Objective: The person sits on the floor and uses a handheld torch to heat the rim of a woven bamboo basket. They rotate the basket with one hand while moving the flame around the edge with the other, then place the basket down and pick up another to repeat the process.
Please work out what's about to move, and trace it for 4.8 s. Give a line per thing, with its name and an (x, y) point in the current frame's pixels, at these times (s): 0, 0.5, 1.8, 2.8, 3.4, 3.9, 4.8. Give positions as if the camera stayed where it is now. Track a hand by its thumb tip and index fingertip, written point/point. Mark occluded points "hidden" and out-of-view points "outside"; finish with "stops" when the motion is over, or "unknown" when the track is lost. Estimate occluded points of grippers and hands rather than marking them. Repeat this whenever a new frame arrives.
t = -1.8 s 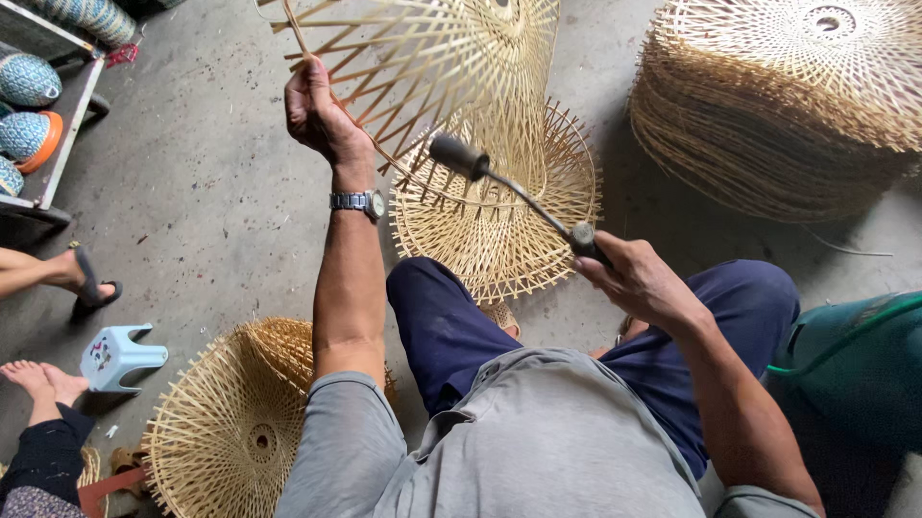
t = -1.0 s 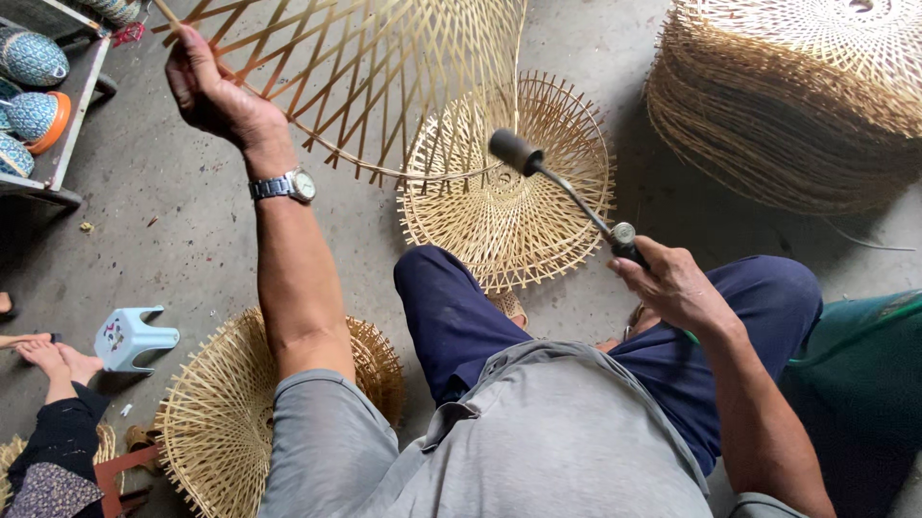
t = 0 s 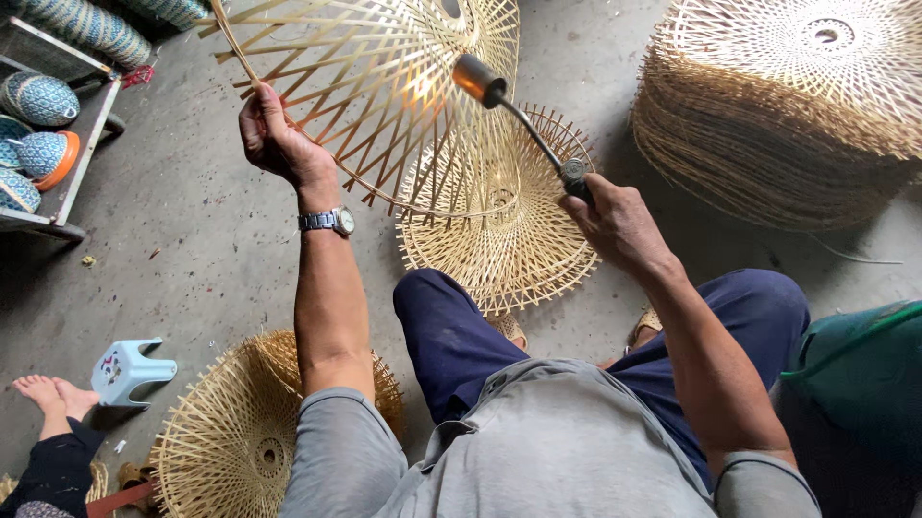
round woven bamboo basket frame: (425, 43) (438, 55) (414, 58) (377, 31) (412, 58) (444, 86) (538, 106)
handheld gas torch: (536, 137) (549, 162) (567, 188) (591, 171) (643, 153) (696, 84) (610, 0)
left hand: (259, 88)/(270, 93) (252, 85)/(268, 95) (166, 54)/(180, 70) (62, 53)/(80, 52) (96, 54)/(112, 66) (145, 52)/(151, 63) (343, 20)/(338, 28)
right hand: (560, 197)/(577, 201) (585, 227)/(588, 223) (604, 247)/(605, 258) (611, 223)/(615, 246) (651, 208)/(657, 231) (696, 143)/(697, 167) (648, 107)/(651, 105)

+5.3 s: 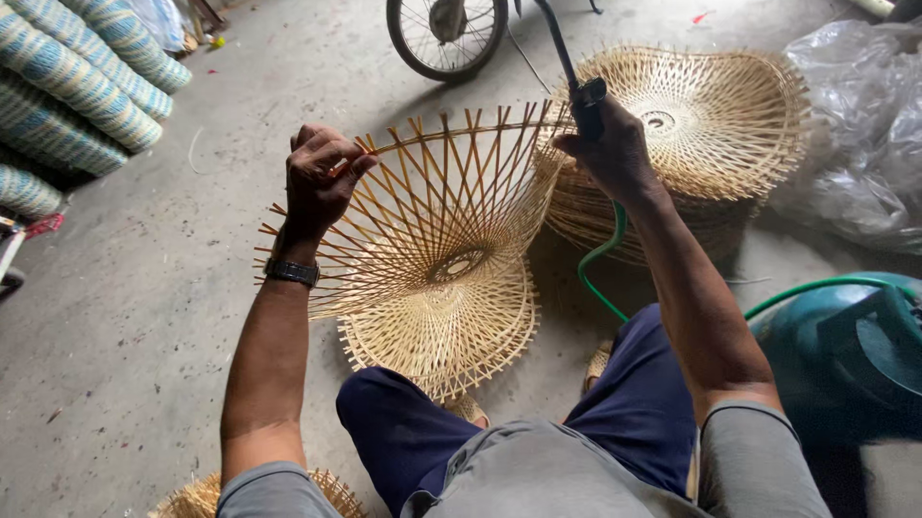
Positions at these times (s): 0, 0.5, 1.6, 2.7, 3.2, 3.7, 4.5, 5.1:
round woven bamboo basket frame: (447, 237) (435, 277) (522, 252) (392, 196) (413, 198) (399, 192) (398, 187) (390, 182)
handheld gas torch: (562, 50) (531, 91) (460, 132) (589, 198) (464, 170) (532, 145) (532, 130) (533, 114)
left hand: (378, 160)/(361, 160) (373, 188)/(361, 183) (514, 188)/(493, 171) (316, 116)/(320, 118) (323, 112)/(326, 111) (295, 103)/(297, 101) (231, 96)/(238, 96) (201, 104)/(211, 95)
right hand: (550, 139)/(573, 105) (548, 190)/(568, 160) (497, 198)/(508, 171) (584, 270)/(594, 269) (498, 232)/(495, 232) (526, 211)/(527, 219) (536, 193)/(540, 199) (535, 178)/(540, 184)

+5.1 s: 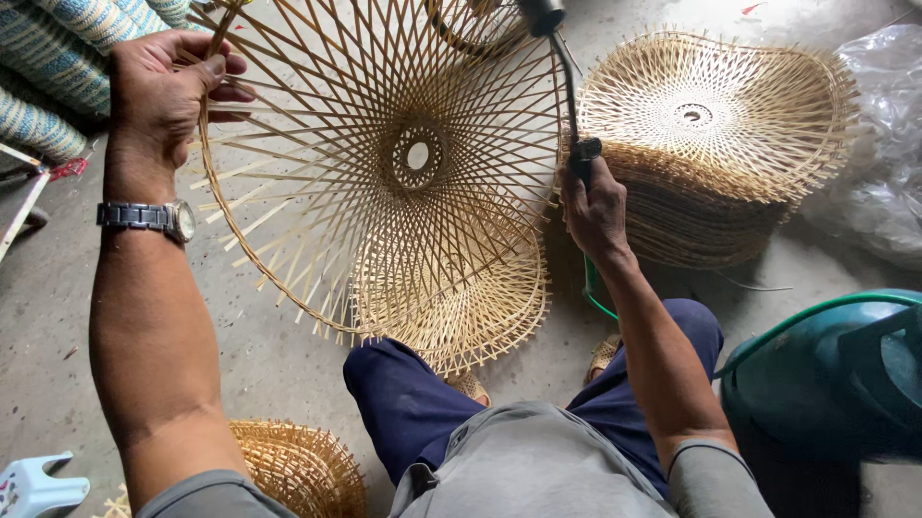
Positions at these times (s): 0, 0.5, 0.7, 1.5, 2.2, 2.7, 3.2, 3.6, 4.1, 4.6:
round woven bamboo basket frame: (413, 154) (396, 164) (391, 164) (401, 159) (397, 150) (404, 138) (405, 142) (407, 132) (398, 124) (386, 111)
handheld gas torch: (571, 94) (535, 145) (561, 111) (575, 101) (581, 95) (579, 144) (574, 146) (560, 112) (594, 164) (589, 188)
left hand: (224, 54)/(234, 45) (223, 59)/(227, 55) (223, 61)/(228, 55) (202, 70)/(211, 62) (181, 60)/(192, 57) (171, 51)/(181, 48) (180, 54)/(194, 51) (181, 48)/(188, 54) (166, 59)/(187, 63) (142, 71)/(159, 74)
right hand: (566, 163)/(570, 170) (552, 205)/(559, 199) (563, 177)/(568, 175) (583, 161)/(587, 166) (583, 160)/(588, 164) (590, 190)/(595, 201) (585, 193)/(591, 197) (573, 178)/(577, 180) (600, 214)/(608, 225) (589, 245)/(591, 255)

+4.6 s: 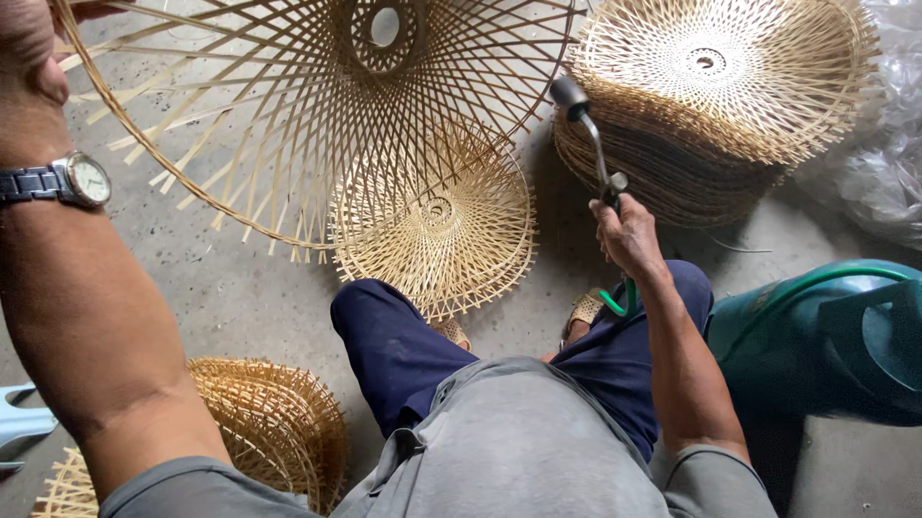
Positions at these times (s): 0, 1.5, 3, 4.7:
round woven bamboo basket frame: (379, 43) (410, 48) (459, 45) hidden
handheld gas torch: (598, 148) (537, 159) (578, 66) (436, 213)
left hand: outside outside (214, 15)/(218, 3) unknown
right hand: (591, 210)/(593, 221) (539, 219)/(542, 236) (556, 144)/(551, 161) (468, 269)/(473, 279)

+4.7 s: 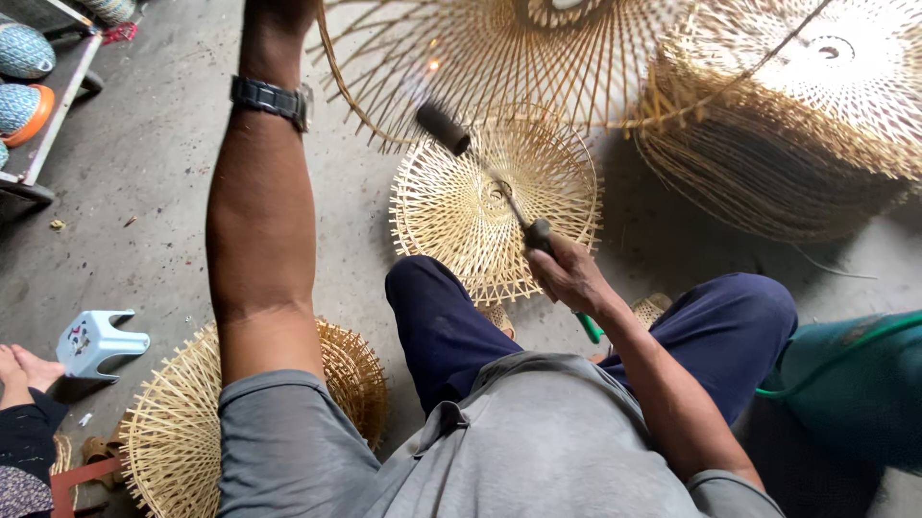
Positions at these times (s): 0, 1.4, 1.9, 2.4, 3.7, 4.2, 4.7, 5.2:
round woven bamboo basket frame: hidden hidden (556, 18) (561, 16) (528, 38) (541, 49) (521, 61) (511, 62)
handheld gas torch: (504, 191) (590, 195) (564, 173) (601, 172) (656, 131) (577, 171) (727, 134) (755, 93)
right hand: (530, 252)/(533, 262) (597, 237)/(602, 248) (569, 230)/(570, 230) (594, 227)/(591, 231) (644, 194)/(638, 203) (597, 220)/(595, 223) (689, 188)/(687, 204) (713, 153)/(711, 171)

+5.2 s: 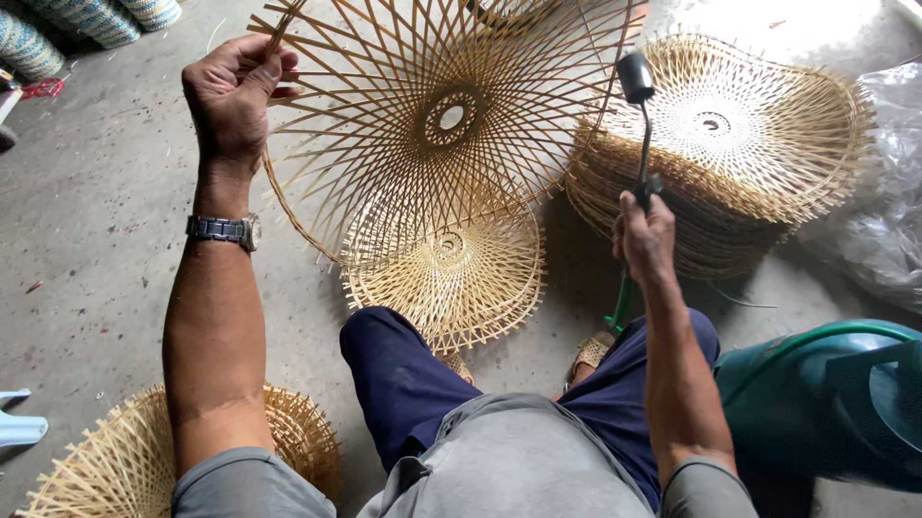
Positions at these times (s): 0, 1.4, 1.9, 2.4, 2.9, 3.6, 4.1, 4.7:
round woven bamboo basket frame: (448, 117) hidden hidden hidden (462, 78) (264, 127) (57, 236) outside
handheld gas torch: (645, 144) (501, 234) (522, 220) (478, 230) (482, 185) (596, 182) (555, 181) (532, 161)
right hand: (621, 192)/(621, 207) (520, 277)/(523, 288) (534, 263)/(538, 274) (509, 281)/(520, 297) (522, 239)/(521, 246) (595, 237)/(597, 255) (566, 234)/(572, 249) (548, 208)/(558, 226)

